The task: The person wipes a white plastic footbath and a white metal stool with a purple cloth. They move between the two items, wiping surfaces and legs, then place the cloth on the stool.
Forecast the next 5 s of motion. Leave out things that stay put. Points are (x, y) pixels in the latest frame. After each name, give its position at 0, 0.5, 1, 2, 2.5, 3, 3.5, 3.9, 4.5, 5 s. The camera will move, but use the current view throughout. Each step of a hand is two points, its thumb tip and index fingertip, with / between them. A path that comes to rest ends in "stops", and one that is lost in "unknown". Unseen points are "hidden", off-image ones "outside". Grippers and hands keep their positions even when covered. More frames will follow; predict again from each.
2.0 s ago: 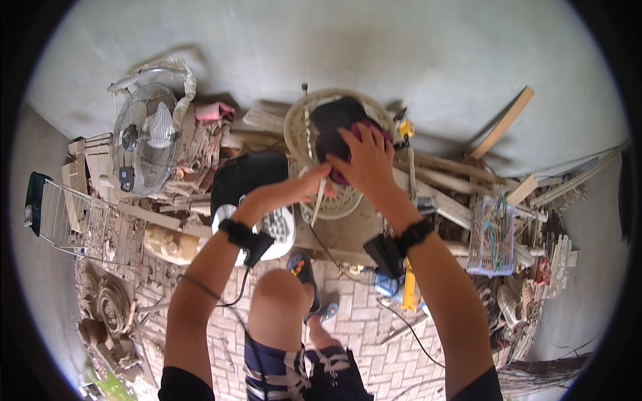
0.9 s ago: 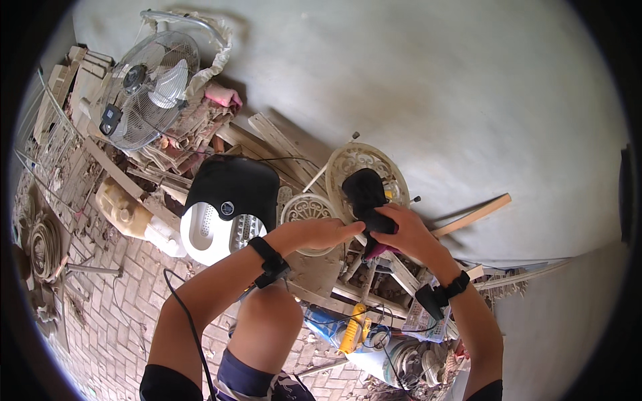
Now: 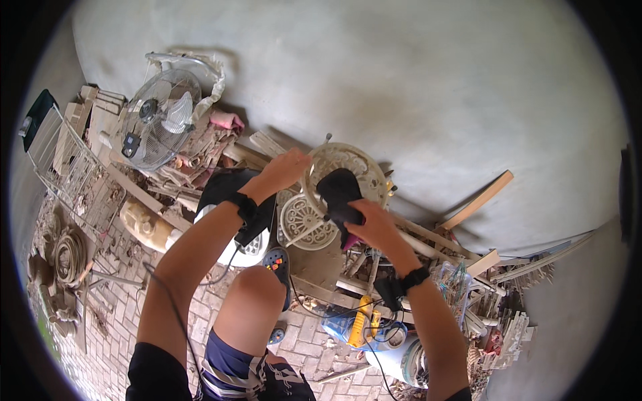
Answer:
purple and black cloth: (341, 198) (353, 232) (409, 230) (396, 212) (372, 197) (340, 194) (380, 192) (340, 185) (359, 226) (365, 192)
white ornate metal stool: (337, 188) (347, 212) (373, 213) (366, 214) (348, 206) (338, 210) (348, 212) (341, 216) (351, 211) (347, 211)
left hand: (316, 159)/(303, 157) (351, 166)/(346, 162) (363, 167)/(367, 154) (333, 195)/(333, 193) (313, 192)/(314, 187) (312, 195)/(313, 194) (320, 198)/(322, 196) stops
right hand: (347, 226)/(352, 205) (354, 268)/(361, 245) (405, 246)/(417, 234) (399, 231)/(406, 212) (382, 226)/(382, 200) (354, 225)/(338, 202) (383, 204)/(383, 183) (346, 203)/(340, 183) (378, 262)/(368, 248) (359, 189)/(367, 164)

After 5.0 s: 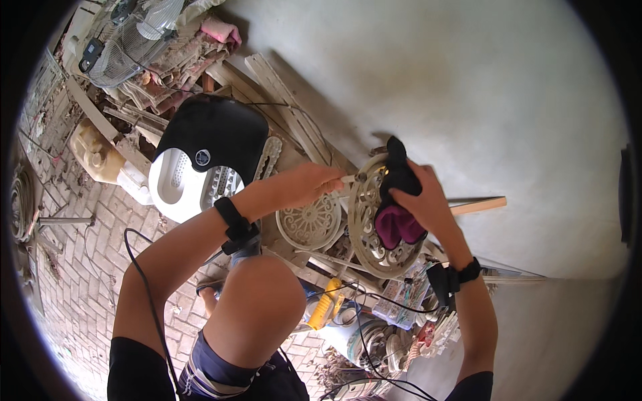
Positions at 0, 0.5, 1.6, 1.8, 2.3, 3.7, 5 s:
purple and black cloth: (397, 198) (400, 205) (397, 194) (392, 194) (377, 202) (385, 369) (371, 327)
left hand: (334, 187)/(339, 181) (345, 182)/(338, 182) (325, 189)/(339, 179) (330, 193)/(337, 181) (341, 192)/(341, 181) (398, 353)/(400, 340) (374, 323)/(377, 310)
right hand: (394, 194)/(408, 162) (406, 215)/(399, 173) (395, 197)/(402, 167) (393, 201)/(394, 169) (383, 229)/(374, 195) (391, 380)/(391, 349) (378, 333)/(388, 326)

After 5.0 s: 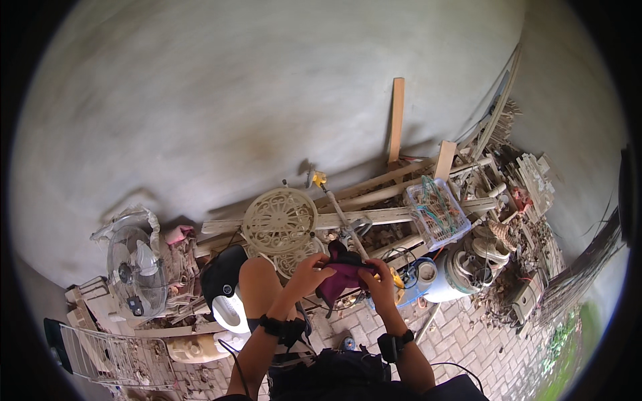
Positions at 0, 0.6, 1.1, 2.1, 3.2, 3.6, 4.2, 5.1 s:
purple and black cloth: (344, 275) (351, 280) (365, 247) (317, 205) (320, 243) (320, 199) (315, 201) (312, 238)
left hand: (333, 272)/(332, 263) (361, 264)/(356, 271) (350, 231)/(344, 229) (264, 251)/(258, 233) (260, 250)/(257, 233) (264, 239)/(264, 226) (270, 259)/(260, 236) (269, 252)/(260, 231)
right hand: (360, 273)/(365, 262) (359, 291)/(366, 281) (380, 240)/(384, 236) (328, 209)/(319, 203) (330, 242)/(318, 234) (331, 202)/(321, 196) (326, 206)/(314, 198) (317, 244)/(314, 240)

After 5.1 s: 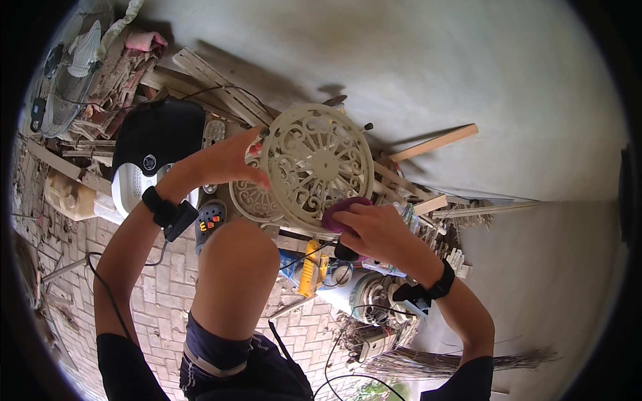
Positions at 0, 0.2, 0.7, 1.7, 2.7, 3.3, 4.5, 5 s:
purple and black cloth: (342, 219) (341, 215) (430, 223) (359, 228) (344, 215) (336, 179) (357, 167) (359, 160)
white ornate metal stool: (314, 169) (314, 170) (317, 149) (334, 191) (308, 174) (278, 162) (302, 160) (307, 152)
left hand: (271, 189)/(269, 137) (268, 190)/(270, 139) (276, 174)/(273, 142) (285, 253)/(298, 225) (248, 145)/(255, 141) (217, 166)/(221, 157) (259, 168)/(261, 164) (262, 153)/(265, 150)
right hand: (344, 234)/(342, 223) (343, 232)/(344, 221) (439, 239)/(446, 215) (361, 224)/(376, 213) (339, 214)/(367, 202) (325, 187)/(348, 167) (355, 180)/(356, 175) (358, 171)/(360, 164)

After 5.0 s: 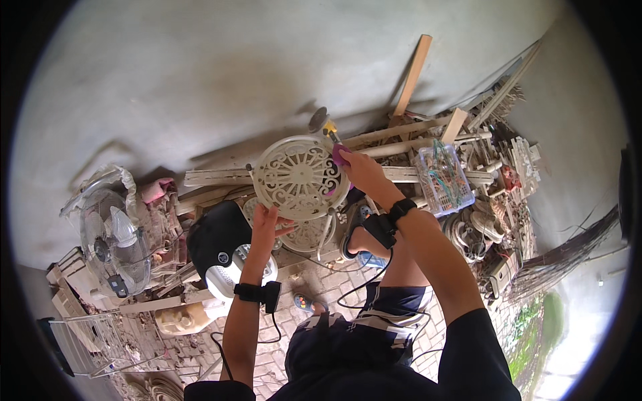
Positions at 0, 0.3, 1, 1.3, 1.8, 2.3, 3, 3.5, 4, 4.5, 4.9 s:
purple and black cloth: (340, 157) (341, 165) (359, 188) (359, 180) (343, 178) (343, 168) (331, 176) (338, 181) (339, 175) (306, 148) (316, 178)
white ornate metal stool: (302, 182) (302, 191) (316, 212) (320, 217) (321, 226) (328, 218) (316, 221) (316, 222) (327, 224) stops
left hand: (274, 206)/(277, 202) (278, 215)/(279, 216) (268, 206)/(268, 197) (273, 211)/(272, 208) (284, 221)/(277, 212) (285, 218)/(281, 214) (274, 214)/(269, 210) (281, 222)/(275, 218) (286, 225)/(282, 221) stops
right hand: (345, 165)/(344, 159) (347, 172)/(346, 165) (365, 199)/(360, 185) (366, 184)/(363, 171) (320, 193)/(322, 186) (334, 189)/(334, 179) (294, 195)/(295, 189) (294, 197)/(295, 194) (335, 174)/(331, 165) (320, 163)/(315, 137) (347, 198)/(342, 177)

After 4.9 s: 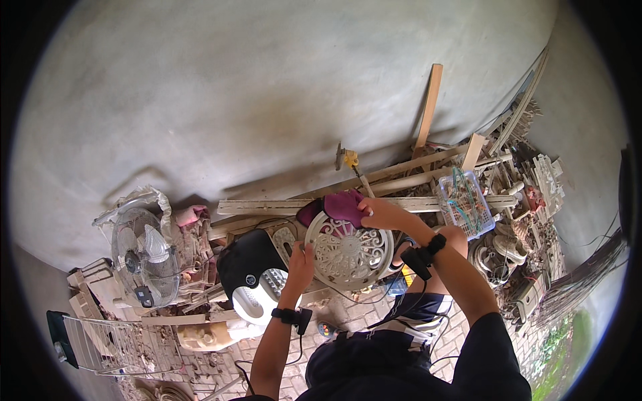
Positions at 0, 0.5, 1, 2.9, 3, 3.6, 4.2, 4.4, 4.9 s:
purple and black cloth: (337, 208) (334, 190) (338, 220) (353, 226) (352, 227) (349, 226) (386, 177) (413, 173) (373, 221)
right hand: (365, 225)/(360, 206) (336, 175)/(338, 174) (359, 243)/(361, 234) (353, 213)/(357, 205) (350, 214)/(353, 207) (358, 213)/(360, 206) (417, 166)/(409, 168) (439, 168)/(431, 172) (338, 219)/(339, 213)

